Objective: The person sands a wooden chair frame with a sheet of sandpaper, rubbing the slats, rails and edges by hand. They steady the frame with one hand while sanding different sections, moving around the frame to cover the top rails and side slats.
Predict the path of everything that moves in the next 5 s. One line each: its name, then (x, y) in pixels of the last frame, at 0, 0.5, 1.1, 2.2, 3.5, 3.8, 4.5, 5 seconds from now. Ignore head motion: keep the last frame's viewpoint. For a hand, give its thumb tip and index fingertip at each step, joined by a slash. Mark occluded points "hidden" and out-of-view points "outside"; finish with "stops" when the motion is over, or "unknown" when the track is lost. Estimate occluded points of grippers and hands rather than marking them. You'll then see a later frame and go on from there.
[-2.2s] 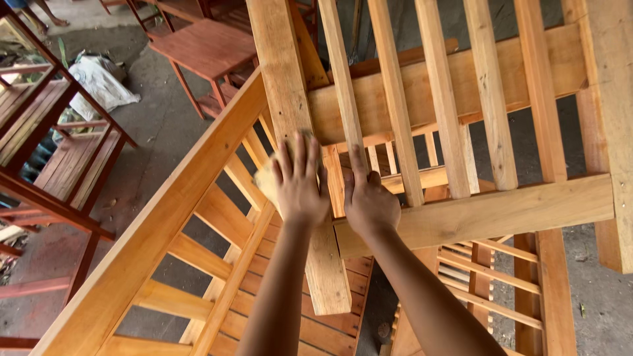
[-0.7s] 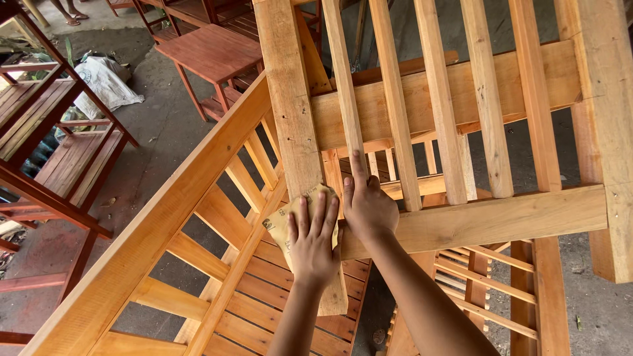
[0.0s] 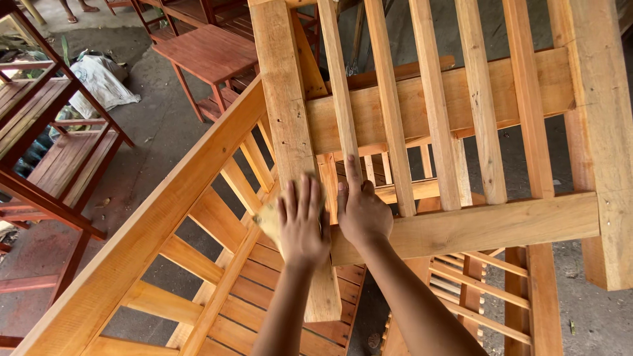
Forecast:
yellow sandpaper sheet: (284, 218) (289, 223) (289, 220) (290, 223) (287, 185) (284, 179) (288, 206) (275, 150)
left hand: (325, 208)/(312, 176) (331, 223)/(325, 192) (329, 218)/(325, 187) (329, 221)/(324, 189) (323, 187)/(320, 160) (321, 180)/(315, 151) (326, 208)/(319, 178) (307, 150)/(284, 125)

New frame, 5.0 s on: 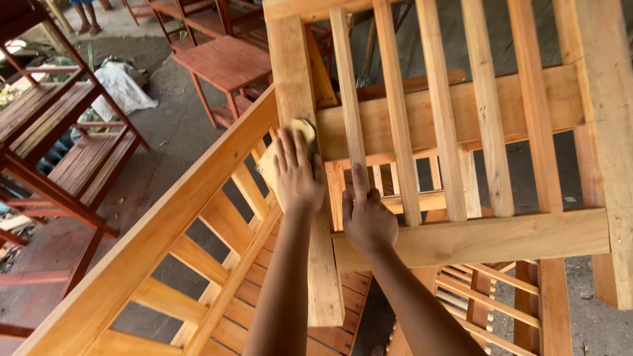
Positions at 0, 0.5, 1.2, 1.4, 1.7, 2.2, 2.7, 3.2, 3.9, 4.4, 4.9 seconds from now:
yellow sandpaper sheet: (284, 156) (285, 144) (287, 153) (290, 171) (293, 213) (293, 211) (289, 158) (281, 128) (291, 185) (284, 148) (276, 133)
left hand: (315, 157)/(294, 132) (317, 138)/(301, 112) (320, 151)/(306, 124) (327, 178)/(314, 143) (331, 211)/(315, 182) (330, 211)/(321, 181) (330, 162)/(320, 130) (319, 125)/(305, 94) (332, 190)/(325, 153) (323, 143)/(308, 112) (308, 117)/(287, 91)
right hand: (345, 196)/(360, 165) (345, 196)/(360, 165) (345, 196)/(359, 166) (345, 197)/(360, 167) (336, 198)/(354, 167) (336, 163)/(351, 133) (339, 141)/(359, 110) (336, 129)/(352, 100) stops

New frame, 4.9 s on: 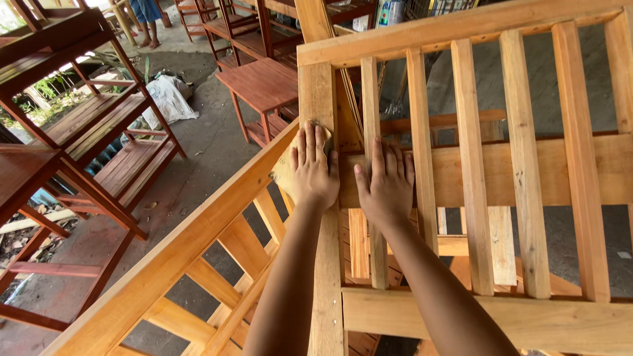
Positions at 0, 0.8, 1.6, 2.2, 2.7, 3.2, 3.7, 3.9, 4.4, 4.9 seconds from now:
yellow sandpaper sheet: (300, 164) (302, 218) (304, 187) (304, 216) (304, 231) (300, 201) (299, 158) (299, 221) (298, 207) (296, 158)
left hand: (333, 151)/(314, 125) (329, 216)/(313, 188) (332, 185)/(312, 157) (336, 211)/(317, 182) (341, 229)/(321, 198) (334, 202)/(316, 173) (330, 155)/(309, 129) (333, 222)/(316, 192) (335, 207)/(321, 175) (331, 153)/(310, 127)

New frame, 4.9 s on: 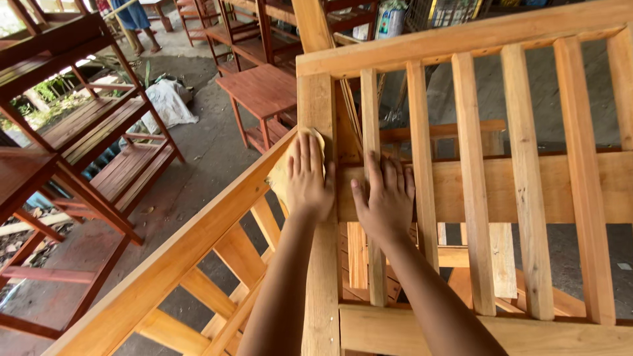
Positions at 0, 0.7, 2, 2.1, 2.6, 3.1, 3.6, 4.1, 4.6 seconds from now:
yellow sandpaper sheet: (295, 167) (296, 204) (298, 216) (298, 188) (303, 206) (303, 189) (305, 151) (304, 123) (303, 124)
left hand: (330, 163)/(309, 136) (334, 206)/(322, 174) (334, 220)/(331, 190) (331, 189)/(329, 161) (339, 211)/(340, 181) (343, 194)/(340, 163) (345, 161)/(341, 126) (341, 123)/(335, 96) (340, 120)/(337, 97)
right hand: (354, 180)/(372, 151) (353, 180)/(370, 150) (352, 180)/(368, 153) (351, 182)/(368, 153) (350, 162)/(371, 130) (352, 154)/(371, 122) (353, 153)/(372, 123) (351, 153)/(370, 122) (348, 153)/(367, 121)

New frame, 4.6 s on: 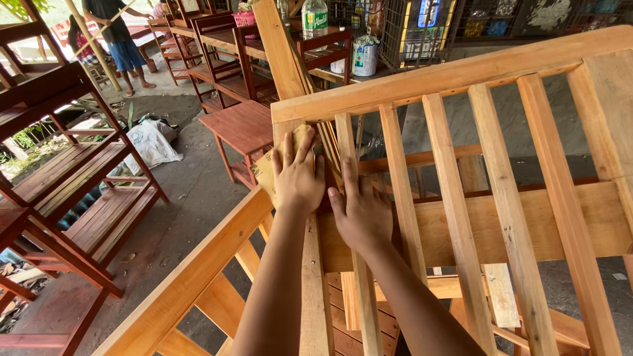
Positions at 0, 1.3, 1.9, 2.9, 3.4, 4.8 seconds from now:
yellow sandpaper sheet: (284, 163) (281, 150) (281, 158) (281, 163) (284, 207) (286, 218)
left hand: (321, 158)/(316, 135) (312, 145)/(302, 119) (312, 152)/(298, 126) (315, 152)/(298, 125) (322, 215)/(310, 177) (332, 201)/(310, 170)
right hand: (332, 190)/(348, 157) (334, 191)/(349, 158) (339, 195)/(355, 162) (332, 170)/(353, 137) stops

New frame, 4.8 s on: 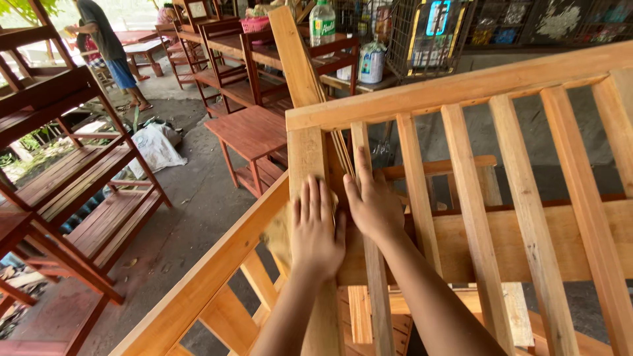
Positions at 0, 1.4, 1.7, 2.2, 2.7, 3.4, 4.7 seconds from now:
yellow sandpaper sheet: (295, 227) (296, 240) (289, 155) (292, 191) (296, 241) (288, 249) (296, 217)
left hand: (342, 211)/(319, 179) (340, 233)/(321, 197) (326, 139)/(304, 115) (333, 176)/(311, 148) (340, 241)/(322, 205) (333, 244)/(315, 207) (339, 200)/(316, 167)

